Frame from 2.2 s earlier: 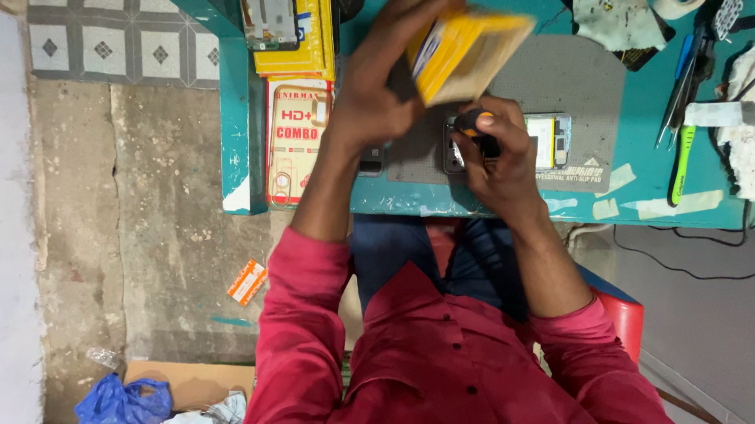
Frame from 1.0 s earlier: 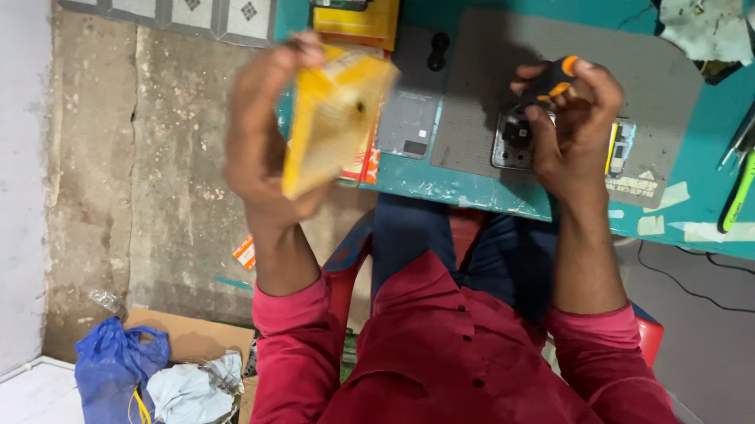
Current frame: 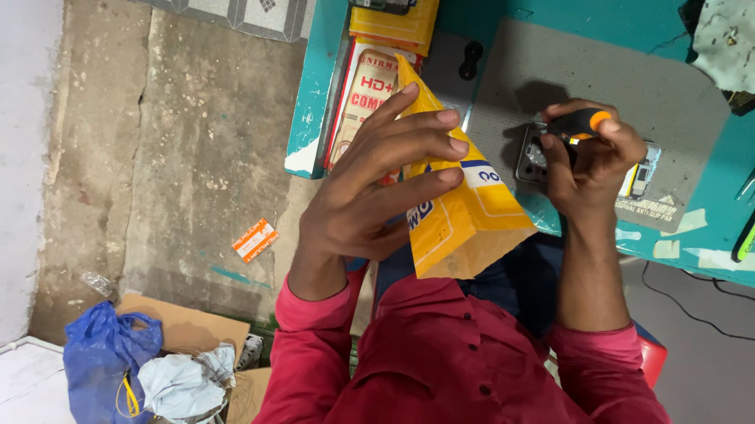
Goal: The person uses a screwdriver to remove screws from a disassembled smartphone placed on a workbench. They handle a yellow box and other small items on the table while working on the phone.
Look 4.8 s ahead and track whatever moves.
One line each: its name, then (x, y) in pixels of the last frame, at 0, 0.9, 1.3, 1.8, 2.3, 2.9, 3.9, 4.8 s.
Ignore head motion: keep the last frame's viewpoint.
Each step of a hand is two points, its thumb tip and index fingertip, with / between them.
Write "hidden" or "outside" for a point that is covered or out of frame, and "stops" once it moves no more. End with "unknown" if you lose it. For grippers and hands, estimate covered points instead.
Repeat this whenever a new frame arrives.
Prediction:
yellow Meetoo pouch: (460, 194) (432, 86) (436, 78) (440, 95) (415, 112) (438, 103) (459, 115) (459, 115)
black and orange screwdriver: (574, 122) outside outside (695, 194) (687, 186) hidden (716, 207) (593, 267)
disassembled smartphone: (584, 163) (584, 163) (584, 163) (584, 163) (604, 161) hidden (649, 160) (546, 178)
left hand: (439, 203)/(457, 180) (419, 123)/(419, 47) (426, 120)/(427, 53) (449, 139)/(446, 56) (524, 189)/(546, 119) (431, 140)/(437, 126) (604, 157)/(571, 99) (480, 117)/(511, 94)
right hand: (540, 135)/(599, 125) (754, 157)/outside (724, 179)/(752, 164) (636, 203)/(687, 195) (633, 203)/(673, 191) (715, 169)/(715, 189) (701, 201)/(698, 207) (547, 241)/(596, 255)

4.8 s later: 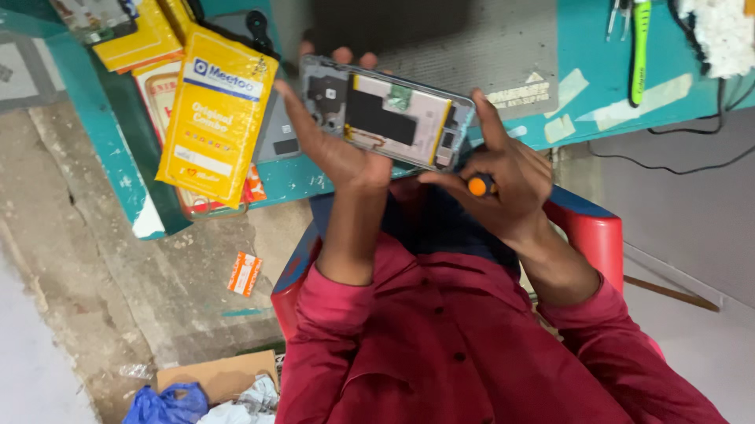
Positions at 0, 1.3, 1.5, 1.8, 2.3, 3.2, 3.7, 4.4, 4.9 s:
yellow Meetoo pouch: (218, 115) (218, 115) (218, 115) (207, 110) (200, 108) (242, 132) (297, 190) (342, 191) (371, 192)
black and orange screwdriver: (479, 185) (506, 157) (533, 125) (556, 82) (544, 55) (539, 58) (540, 64) (580, 50) (582, 166)
disassembled smartphone: (387, 114) (381, 116) (397, 97) (431, 71) (437, 61) stops
left hand: (275, 92)/(306, 43) (277, 89)/(319, 60) (288, 81)/(302, 44) (261, 136)/(185, 112) (253, 156)/(161, 101) (294, 169)/(182, 124) (357, 182)/(237, 138) (395, 174)/(294, 132) (395, 170)/(324, 146)
right hand: (423, 178)/(476, 170) (459, 151)/(464, 131) (482, 121)/(480, 106) (505, 80)/(503, 75) (497, 60)/(506, 59) (519, 61)/(528, 18) (506, 84)/(516, 41) (520, 63)/(536, 51) (494, 151)/(520, 137)

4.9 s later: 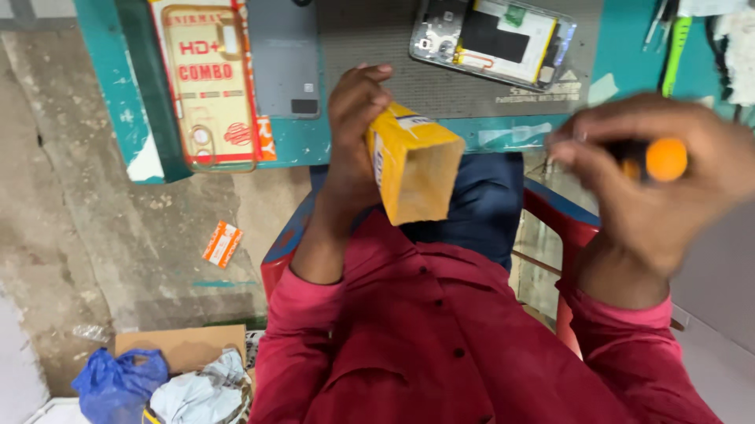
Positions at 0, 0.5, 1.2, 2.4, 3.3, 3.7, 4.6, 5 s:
yellow Meetoo pouch: (413, 163) (430, 173) (425, 189) (432, 178) (322, 118) (379, 139) (226, 91) (228, 69)
black and orange screwdriver: (651, 160) (591, 246) (598, 97) (614, 207) (555, 182) (431, 191) (319, 128) (277, 104)
left hand: (435, 146)/(380, 104) (435, 137)/(395, 123) (459, 154)/(396, 131) (469, 146)/(391, 129) (402, 136)/(238, 93) (418, 188)/(300, 116) (238, 175)/(218, 159) (225, 184)/(212, 172)
right hand: (558, 136)/(591, 124) (497, 188)/(515, 174) (578, 76)/(572, 65) (529, 178)/(539, 170) (484, 168)/(498, 135) (373, 160)/(381, 139) (260, 129)/(218, 122) (233, 86)/(200, 63)

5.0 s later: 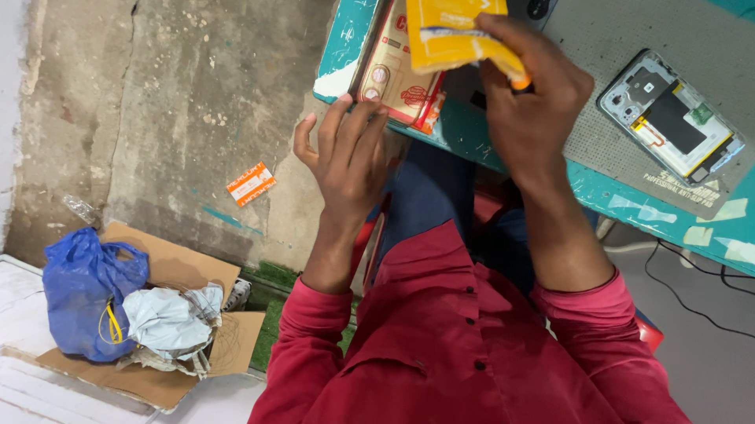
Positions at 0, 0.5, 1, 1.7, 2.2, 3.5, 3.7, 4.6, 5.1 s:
yellow Meetoo pouch: (458, 31) (588, 14) (427, 50) (415, 44) (410, 50) stops
black and orange screwdriver: (520, 82) (595, 38) (475, 96) (467, 139) outside (723, 126) (710, 114) (695, 107) (675, 96)
disassembled smartphone: (670, 117) (670, 117) (670, 117) (670, 117) (670, 117) (670, 117) (650, 124) (639, 123) (640, 132)
left hand: (376, 128)/(381, 111) (396, 129)/(401, 118) (388, 134)/(397, 115) (388, 131)/(394, 113) (506, 151)/(525, 127) (588, 179)/(613, 71) (596, 174)/(611, 67) (599, 173)/(606, 63) (592, 176)/(607, 68)
right hand: (480, 48)/(491, 14) (543, 5)/(538, 7) (465, 78)/(449, 62) (430, 147)/(449, 101) outside (672, 124)/outside (655, 117)/outside (646, 106)/outside (628, 102)/(729, 86)

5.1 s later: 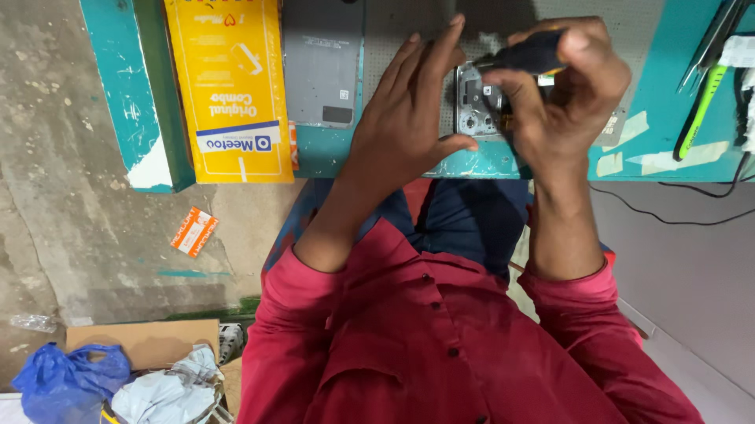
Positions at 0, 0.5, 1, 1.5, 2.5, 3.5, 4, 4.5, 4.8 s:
black and orange screwdriver: (528, 54) (544, 37) (535, 25) (516, 32) (537, 27) (546, 20) (540, 27) (533, 25) (530, 21)
left hand: (481, 157)/(443, 38) (482, 159)/(445, 28) (477, 152)/(440, 28) (477, 150)/(441, 27) (473, 147)/(443, 21) (474, 150)/(443, 27) stops
right hand: (488, 64)/(574, 37) (489, 51)/(583, 8) (503, 60)/outside (488, 67)/outside (504, 56)/outside (492, 44)/outside (504, 61)/(561, 5) (497, 64)/outside (497, 63)/outside

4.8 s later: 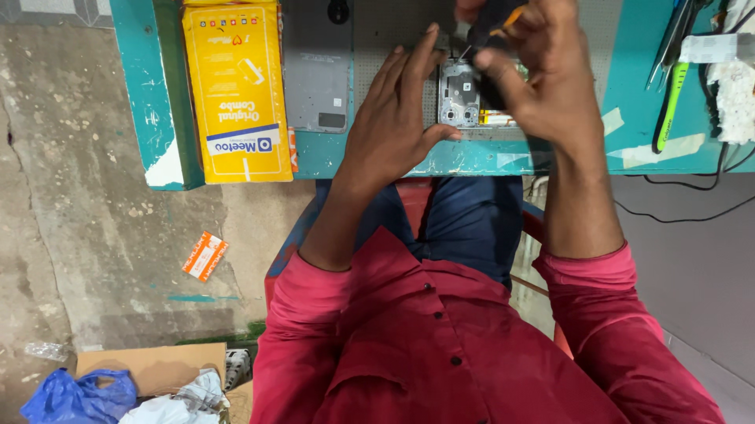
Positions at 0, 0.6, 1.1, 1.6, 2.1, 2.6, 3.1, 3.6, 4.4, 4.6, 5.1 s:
right hand: (474, 58)/outside (474, 50)/outside (472, 64)/outside (473, 41)/outside (467, 56)/(544, 8) (466, 56)/(547, 4) (466, 56)/(543, 5) (468, 45)/outside (468, 55)/outside (449, 60)/outside (466, 53)/outside

